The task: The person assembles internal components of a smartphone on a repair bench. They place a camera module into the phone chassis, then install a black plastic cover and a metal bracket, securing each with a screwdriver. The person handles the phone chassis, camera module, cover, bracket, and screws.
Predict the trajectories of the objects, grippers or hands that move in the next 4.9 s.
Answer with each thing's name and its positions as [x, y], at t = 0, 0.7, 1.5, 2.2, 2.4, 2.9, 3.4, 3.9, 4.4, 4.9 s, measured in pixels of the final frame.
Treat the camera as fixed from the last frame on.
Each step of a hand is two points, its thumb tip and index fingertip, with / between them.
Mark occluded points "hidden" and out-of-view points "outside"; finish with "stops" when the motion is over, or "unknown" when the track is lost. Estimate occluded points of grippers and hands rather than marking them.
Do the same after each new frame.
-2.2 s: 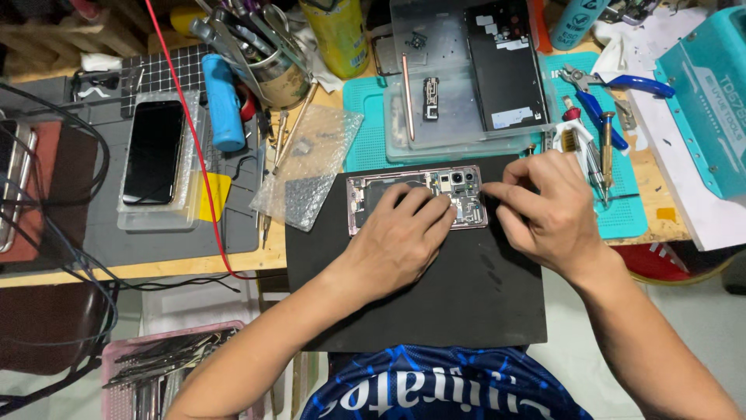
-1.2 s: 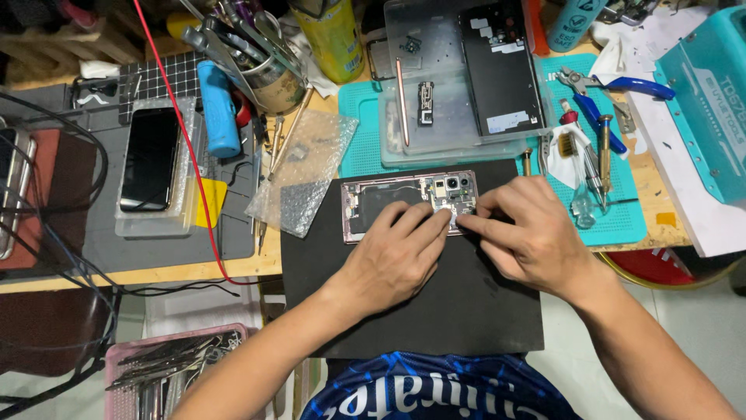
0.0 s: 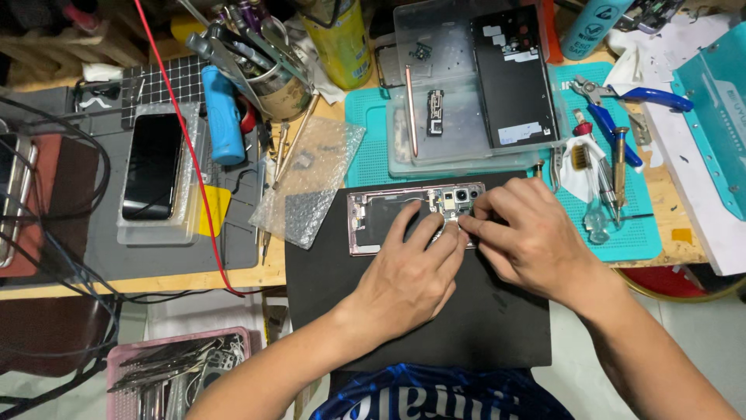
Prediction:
brass precision screwdriver: [539, 171] [534, 174] [530, 176] [570, 165] [599, 143] [599, 96] [532, 57] [490, 51] [503, 46] [495, 63]
left hand: [453, 278]/[462, 233] [555, 184]/[558, 173] [499, 196]/[493, 181] [428, 195]/[419, 179] [449, 180]/[440, 161] [419, 139]/[410, 122] [399, 126]/[390, 107] [376, 139]/[369, 123] [386, 128]/[370, 146] [391, 127]/[379, 100]
right hand: [479, 243]/[462, 220] [637, 172]/[642, 154] [524, 193]/[538, 183] [563, 198]/[583, 145] [589, 155]/[589, 143] [581, 99]/[594, 92] [503, 70]/[512, 56] [480, 62]/[482, 52] [491, 55]/[495, 43] [482, 72]/[489, 63]

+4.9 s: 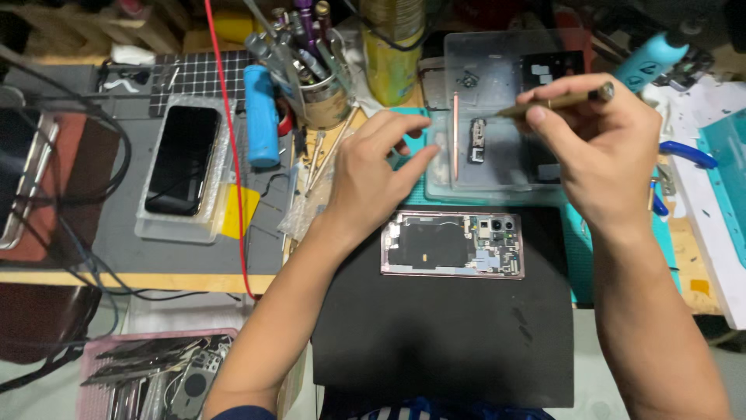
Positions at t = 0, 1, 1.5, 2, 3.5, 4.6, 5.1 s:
brass precision screwdriver: [552, 104] [523, 162] [520, 162] [523, 161] [515, 162] [525, 154] [555, 119]
left hand: [436, 151]/[428, 123] [448, 186]/[447, 166] [447, 184]/[448, 168] [447, 181]/[447, 170] [448, 182]/[444, 174] [443, 171]/[443, 165] [505, 76]/[503, 75]
right hand: [535, 110]/[544, 103] [510, 169]/[519, 160] [508, 168]/[518, 159] [510, 167]/[520, 158] [497, 169]/[506, 154] [512, 157]/[523, 145] [556, 101]/[555, 114]

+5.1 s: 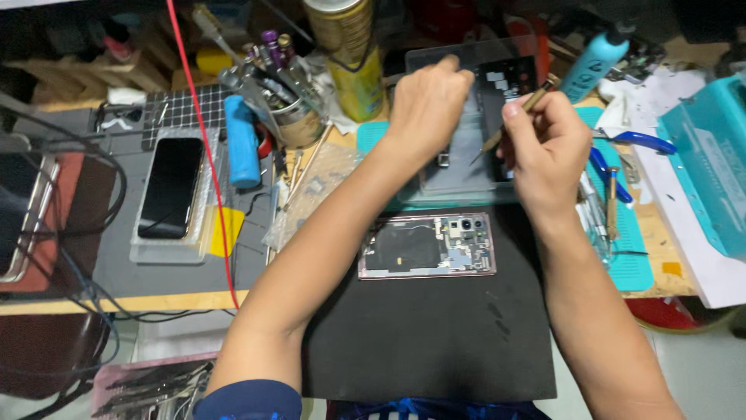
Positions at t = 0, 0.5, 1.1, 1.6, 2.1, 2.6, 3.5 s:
brass precision screwdriver: [513, 120] [542, 105] [494, 131] [491, 138] [510, 133] [524, 129] [609, 118]
left hand: [466, 85]/[464, 85] [460, 104]/[444, 105] [416, 148]/[431, 131] [426, 167]/[444, 151] [443, 169]/[446, 155] [447, 166]/[443, 166] [439, 159]/[437, 159]
right hand: [511, 104]/[512, 116] [538, 94]/[538, 95] [479, 142]/[485, 128] [476, 148]/[481, 136] [497, 138]/[507, 125] [510, 133]/[520, 122] [588, 120]/[604, 110]

